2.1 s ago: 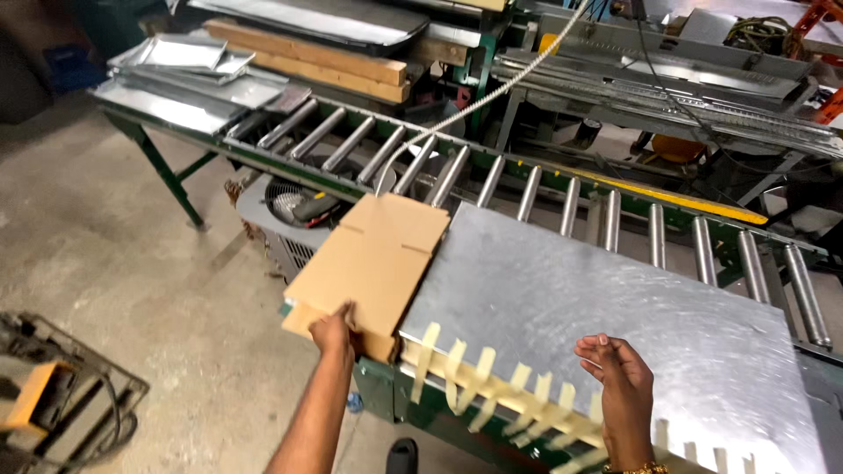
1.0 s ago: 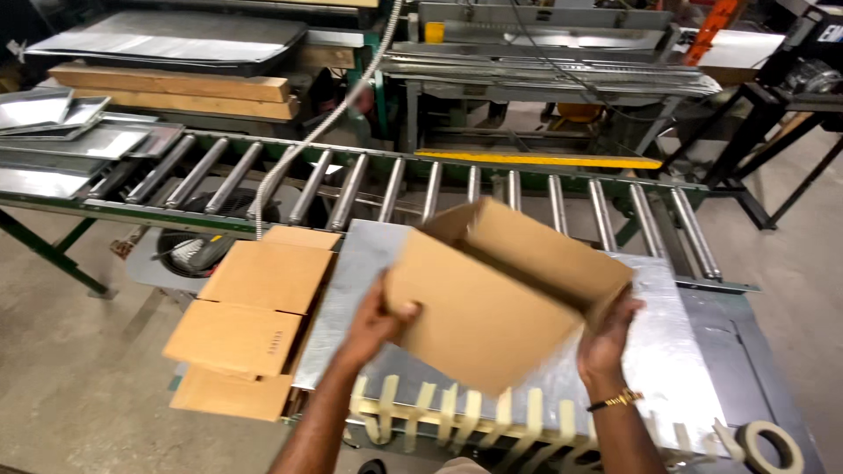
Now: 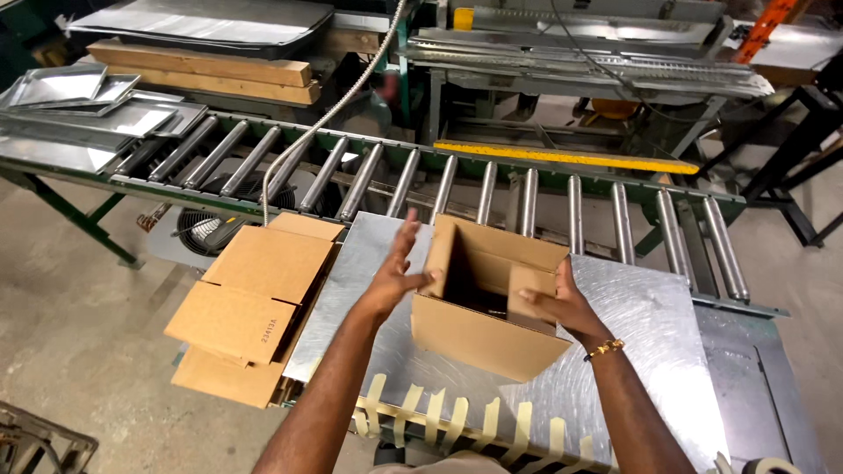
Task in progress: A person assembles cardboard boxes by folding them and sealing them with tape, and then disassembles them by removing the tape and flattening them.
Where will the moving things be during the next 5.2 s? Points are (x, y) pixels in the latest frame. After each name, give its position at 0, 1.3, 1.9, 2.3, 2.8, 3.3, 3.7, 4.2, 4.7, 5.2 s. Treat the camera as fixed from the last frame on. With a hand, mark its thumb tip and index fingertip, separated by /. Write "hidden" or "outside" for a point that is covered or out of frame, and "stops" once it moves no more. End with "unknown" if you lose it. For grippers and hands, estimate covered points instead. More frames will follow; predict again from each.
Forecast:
light brown cardboard box: (490, 298) (477, 308) (477, 305) (485, 305) (483, 302) (482, 306) (487, 304) (479, 320) stops
masking tape strip: (321, 384) (321, 384) (321, 384) (321, 384) (317, 384) (305, 384) (433, 352) (461, 293) (467, 294) (470, 293)
left hand: (441, 277)/(412, 210) (404, 297)/(436, 253) (425, 283)/(421, 256) (270, 403)/(272, 403) (313, 389)/(294, 377) (302, 387)/(307, 387) (425, 347)/(429, 345) (517, 296)/(519, 291) (518, 306)/(521, 300) (516, 308)/(521, 284)
right hand: (538, 301)/(555, 259) (538, 380)/(535, 291) (532, 314)/(533, 301) (537, 313)/(540, 301) (537, 309)/(540, 300) (537, 312)/(539, 305) (539, 313)/(538, 304) (583, 299)/(529, 302) (552, 303)/(554, 317) (550, 307)/(552, 324)

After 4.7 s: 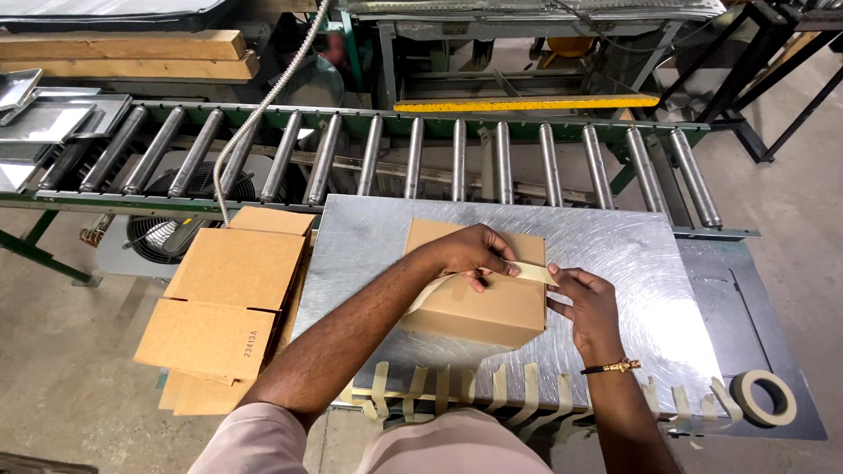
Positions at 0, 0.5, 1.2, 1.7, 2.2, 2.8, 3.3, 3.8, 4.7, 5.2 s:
light brown cardboard box: (477, 292) (476, 290) (465, 286) (466, 280) (469, 279) (478, 282) (504, 284) (626, 332) (765, 279) (741, 275)
masking tape strip: (461, 273) (463, 270) (449, 262) (440, 255) (464, 261) (470, 264) (493, 308) hidden hidden hidden
left hand: (515, 277)/(516, 270) (513, 279)/(513, 252) (472, 266)/(470, 250) (395, 246)/(398, 233) (403, 274)/(394, 270) (420, 246)/(422, 255) (452, 283)/(436, 239) (522, 323)/(537, 266) (627, 349)/(623, 306) (557, 355)/(551, 327)
right hand: (547, 267)/(550, 281) (545, 271)/(549, 288) (481, 307)/(525, 244) (486, 303)/(527, 240) (496, 298)/(547, 242) (537, 267)/(550, 261) (555, 310)/(575, 272) (687, 426)/(687, 362) (721, 322)/(822, 328) (702, 358)/(704, 344)

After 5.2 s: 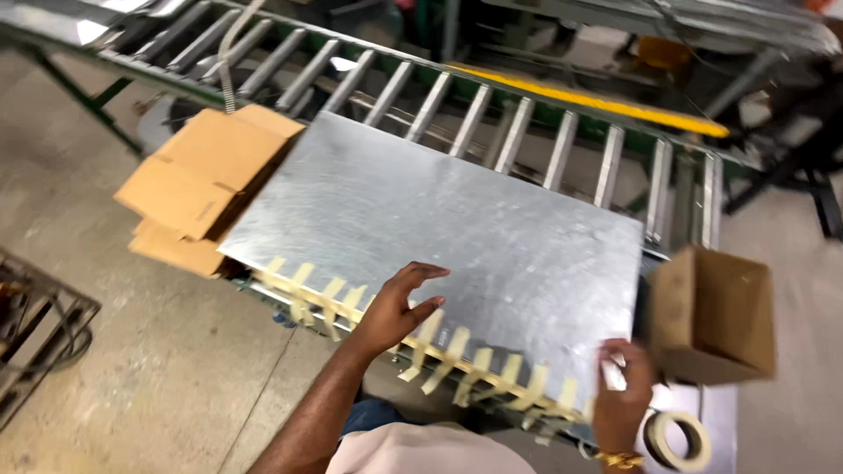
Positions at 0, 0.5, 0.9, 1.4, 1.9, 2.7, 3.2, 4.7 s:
small orange-brown cardboard box: (200, 172) (200, 172) (209, 167) (215, 170) (197, 175) (381, 220) (451, 203) (448, 225)
left hand: (439, 297)/(446, 271) (200, 217)/(184, 236) (193, 209)/(170, 218) (167, 179)/(149, 188) (139, 174)/(123, 178) (304, 191)/(322, 164) (398, 152)/(420, 134) (434, 214)/(430, 204)
right hand: (602, 362)/(607, 347) (345, 291)/(347, 277) (268, 261)/(275, 246) (247, 254)/(255, 237) (268, 256)/(274, 240) (459, 212)/(487, 192) (501, 200)/(524, 187) (481, 238)/(481, 213)

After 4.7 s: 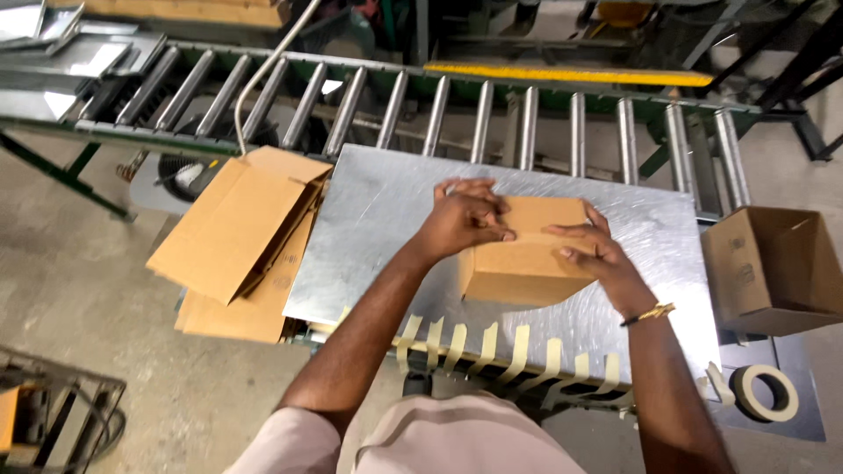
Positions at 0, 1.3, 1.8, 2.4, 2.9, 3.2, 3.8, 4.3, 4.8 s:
masking tape strip: hidden (332, 345) (541, 228) (533, 238) (529, 241) (528, 243) (526, 224) (523, 233) (526, 245)
left hand: (508, 238)/(499, 228) (339, 338)/(340, 344) (570, 218)/(571, 215) (567, 233)/(566, 231) (568, 235)/(567, 233) (568, 239)/(566, 237) (503, 219)/(503, 209) (468, 234)/(454, 229) (487, 237)/(470, 246)
right hand: (564, 254)/(553, 227) (565, 239)/(562, 222) (564, 239)/(565, 228) (594, 236)/(601, 231) (589, 237)/(600, 234) (602, 248)/(618, 222) (547, 258)/(577, 207) (548, 254)/(579, 204) (578, 239)/(578, 236)

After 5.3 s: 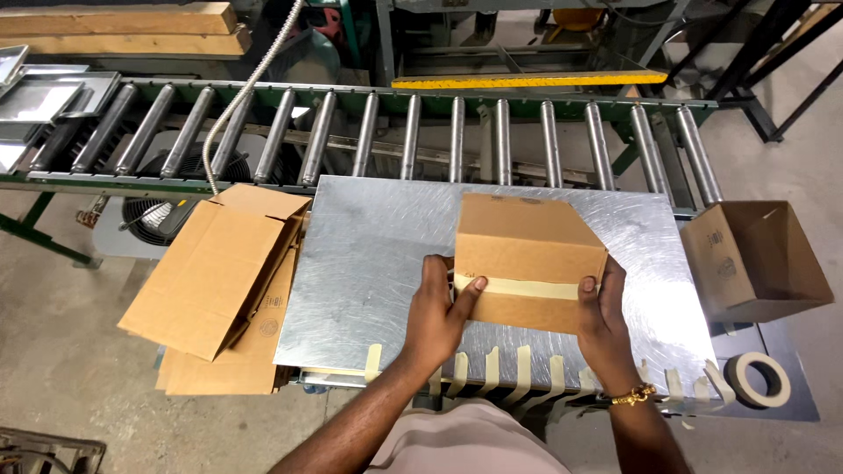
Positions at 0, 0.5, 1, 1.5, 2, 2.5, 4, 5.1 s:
small orange-brown cardboard box: (529, 262) (533, 257) (602, 288) outside (757, 378) (711, 374) (779, 350) (779, 350)
masking tape strip: (524, 287) (533, 293) (551, 249) hidden hidden hidden hidden hidden
roll of masking tape: (757, 381) (757, 381) (757, 381) hidden hidden hidden (792, 346) (666, 351)
left hand: (478, 277)/(455, 270) (483, 274)/(466, 273) (514, 299)/(531, 267) (639, 333)/(642, 299) (791, 419)/outside (745, 386)/(756, 397) (703, 353)/(702, 338) (653, 353)/(656, 337)
right hand: (595, 279)/(595, 254) (621, 292)/(598, 272) (651, 344)/(645, 337) (787, 424)/outside (730, 424)/outside (740, 413)/(777, 387) (820, 381)/(806, 373) (680, 380)/(682, 379)

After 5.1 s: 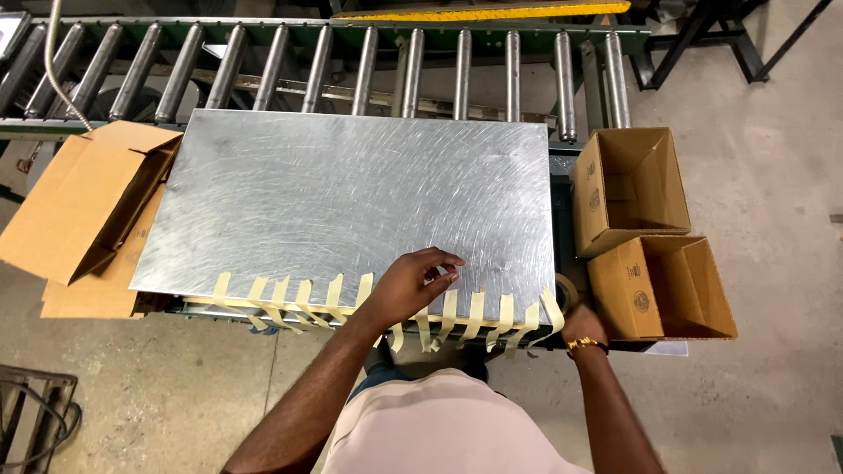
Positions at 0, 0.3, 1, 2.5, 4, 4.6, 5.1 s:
long cardboard box: (83, 200) (83, 200) (39, 202) (285, 233) (347, 222) stops
left hand: (453, 278)/(461, 263) (405, 278)/(409, 266) (125, 250)/(64, 231) (168, 141)/(217, 141) (200, 243)/(195, 233) (280, 326)/(268, 316) (326, 330)/(312, 314)
right hand: (572, 319)/(576, 319) (526, 278)/(524, 268) (327, 283)/(330, 275) (376, 260)/(400, 193) (418, 214)/(415, 202) (413, 204)/(410, 197) (409, 204)/(407, 198)

